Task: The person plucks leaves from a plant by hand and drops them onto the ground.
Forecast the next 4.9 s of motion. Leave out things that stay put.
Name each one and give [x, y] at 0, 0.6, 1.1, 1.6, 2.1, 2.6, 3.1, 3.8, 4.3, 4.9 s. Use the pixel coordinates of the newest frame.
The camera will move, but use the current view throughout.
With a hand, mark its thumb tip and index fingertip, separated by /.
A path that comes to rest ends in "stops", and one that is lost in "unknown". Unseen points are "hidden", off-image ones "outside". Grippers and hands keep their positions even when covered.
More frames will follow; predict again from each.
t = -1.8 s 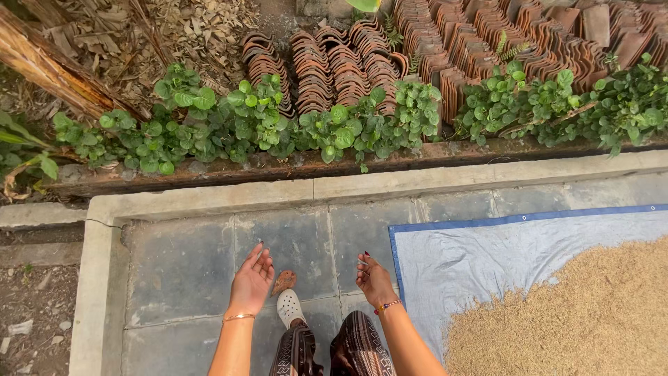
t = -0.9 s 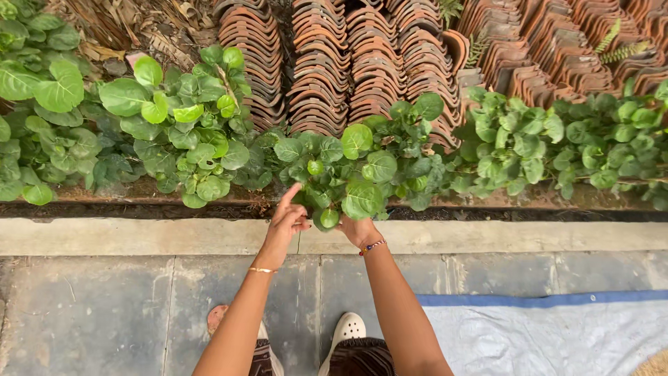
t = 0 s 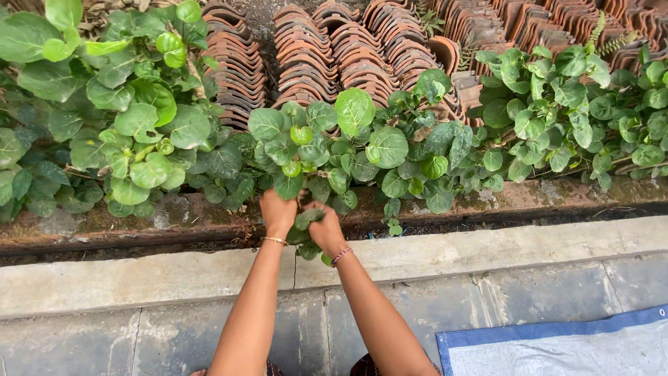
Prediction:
green leafy sprig: [307, 236] [299, 257] [304, 251] [301, 254] [302, 260] [296, 252] [277, 246] [272, 242] stops
left hand: [295, 191]/[297, 187] [311, 218]/[311, 209] [315, 216]/[317, 210] [312, 218]/[313, 212] [297, 221]/[297, 218] [275, 235]/[259, 230] [222, 228]/[220, 219] [144, 204]/[145, 196] [115, 206]/[117, 195] [146, 205]/[147, 203]
right hand: [306, 221]/[303, 213] [394, 194]/[394, 188] [438, 157]/[469, 146] [412, 187]/[413, 177] [372, 190]/[375, 184] [370, 208]/[371, 204] [309, 228]/[303, 222] [215, 213]/[207, 202] [136, 202]/[125, 192] [128, 213]/[121, 195]

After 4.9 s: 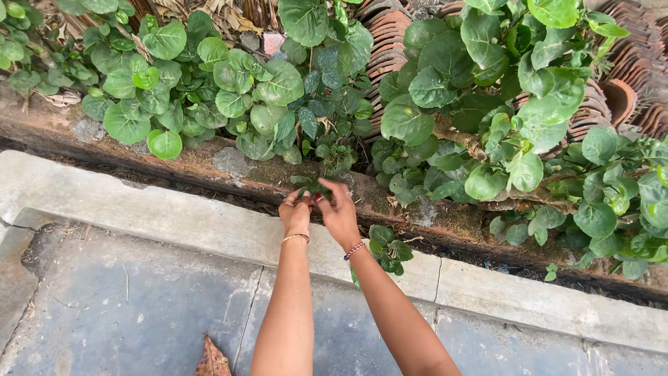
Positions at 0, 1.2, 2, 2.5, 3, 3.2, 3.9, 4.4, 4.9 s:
small dark green sprig: [310, 189] [280, 199] [316, 205] [358, 259] hidden hidden hidden hidden hidden
green leafy sprig: [339, 160] [325, 152] [355, 254] [379, 288] [385, 289] [385, 289] [385, 289] hidden hidden
green leafy sprig: hidden hidden hidden hidden hidden [422, 170] [378, 181] [380, 264] [379, 266]
left hand: [309, 192]/[308, 190] [281, 198]/[281, 196] [319, 207]/[317, 202] [364, 251]/[359, 241] [366, 207]/[362, 230] [380, 203]/[381, 221] [374, 208]/[378, 217] [368, 214]/[372, 217] [367, 217]/[371, 217]
right hand: [319, 202]/[316, 182] [309, 158]/[318, 155] [352, 209]/[351, 213] [375, 256]/[386, 254] [426, 212]/[430, 209] [424, 186]/[436, 157] [405, 187]/[403, 185] [405, 261]/[403, 248] [479, 180]/[499, 152]

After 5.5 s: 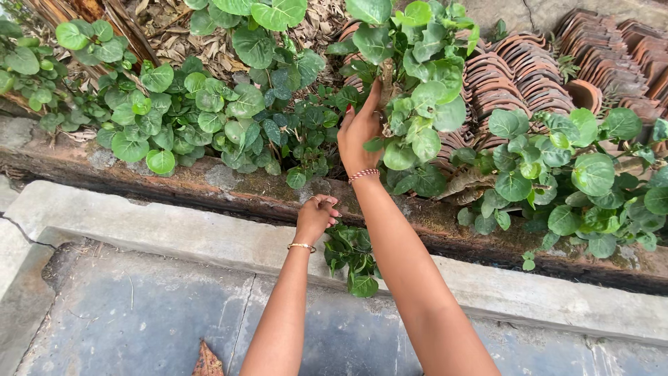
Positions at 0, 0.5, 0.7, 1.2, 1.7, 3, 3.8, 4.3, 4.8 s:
green leafy sprig: [353, 99] [313, 157] [330, 226] [289, 250] stops
green leafy sprig: hidden hidden hidden hidden [518, 219] [518, 219] [518, 219] [508, 218] [488, 247]
left hand: [329, 200]/[335, 202] [321, 202]/[327, 202] [308, 205]/[302, 203] [354, 212]/[356, 202] [407, 239]/[413, 236] [484, 268]/[486, 262] [464, 249]/[464, 247] [454, 246]/[454, 244] [447, 263]/[447, 260]
right hand: [354, 111]/[382, 82] [344, 183]/[346, 183] [356, 240]/[354, 236] [356, 256]/[358, 244] [458, 277]/[460, 273] [526, 207]/[531, 205] [526, 199]/[533, 197] [530, 201]/[532, 204] [497, 275]/[498, 268]

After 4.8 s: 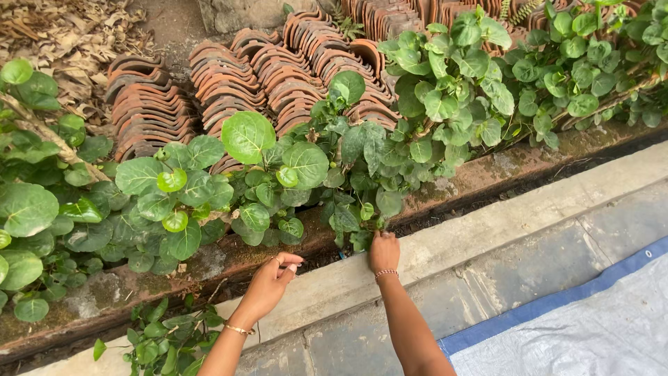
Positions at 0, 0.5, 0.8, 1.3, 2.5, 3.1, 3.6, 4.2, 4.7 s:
green leafy sprig: [360, 217] [260, 291] [182, 325] [153, 347] hidden hidden hidden hidden hidden
left hand: [296, 268]/[300, 263] [267, 262]/[257, 273] [144, 318]/[130, 317] [75, 363]/[65, 355] outside outside outside outside outside
right hand: [378, 240]/[377, 233] [264, 286]/[263, 281] [196, 317]/[195, 306] [151, 327]/[144, 318] outside outside outside outside outside

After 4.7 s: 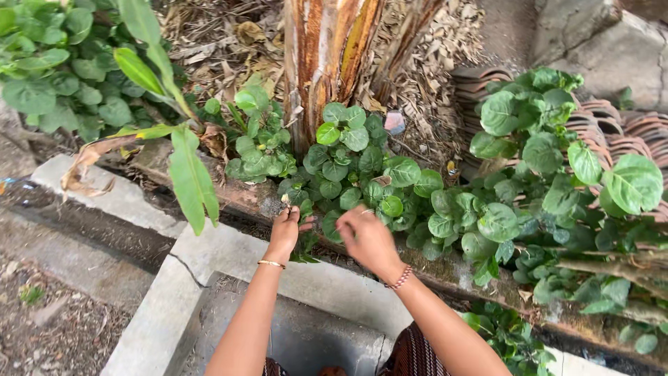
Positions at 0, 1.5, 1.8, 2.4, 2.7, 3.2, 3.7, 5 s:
green leafy sprig: [300, 238] [308, 233] [302, 239] [284, 221] [283, 219] [280, 216] [281, 213] [275, 207]
green leafy sprig: [332, 222] [338, 222] [338, 228] [337, 213] [335, 219] [343, 231] [339, 221] [335, 226]
left hand: [295, 206]/[302, 208] [339, 233]/[330, 227] [332, 242]/[323, 234] [309, 216]/[302, 212] [311, 216]/[304, 212] [309, 213]/[305, 208] [312, 210]/[306, 205] [308, 206]/[300, 203]
right hand: [342, 228]/[340, 224] [347, 190]/[356, 191] [348, 210]/[352, 207] [358, 198]/[369, 195] [351, 192]/[366, 190] [358, 199]/[363, 196] [356, 194]/[367, 186] [354, 204]/[359, 196]

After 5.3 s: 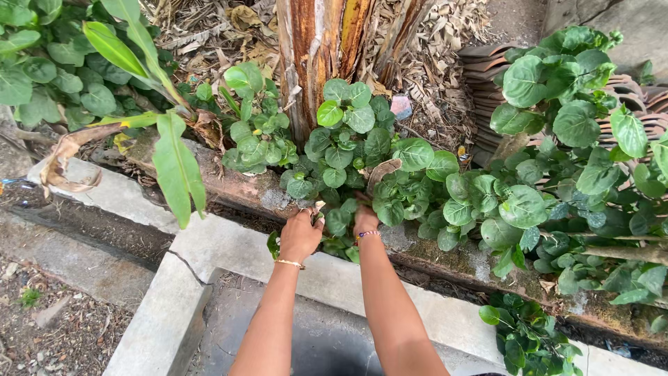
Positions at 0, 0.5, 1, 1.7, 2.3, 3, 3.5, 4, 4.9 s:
green leafy sprig: [285, 237] [285, 242] [285, 245] [283, 247] [297, 254] [404, 355] outside outside outside
green leafy sprig: [342, 230] [345, 237] [397, 243] [375, 248] [390, 268] [421, 367] outside outside outside
left hand: [321, 220]/[313, 215] [322, 221]/[314, 216] [322, 225]/[312, 220] [321, 227]/[310, 219] [335, 230]/[328, 228] [432, 314]/[411, 282] [470, 303]/[477, 299] [481, 320]/[482, 314] [494, 296]/[501, 289]
right hand: [356, 198]/[362, 191] [359, 209]/[365, 206] [379, 208]/[387, 197] [377, 205]/[390, 192] [391, 225]/[394, 220] [416, 275]/[419, 272] [465, 345]/[476, 301] [516, 352]/[538, 315] [611, 321]/[611, 306]

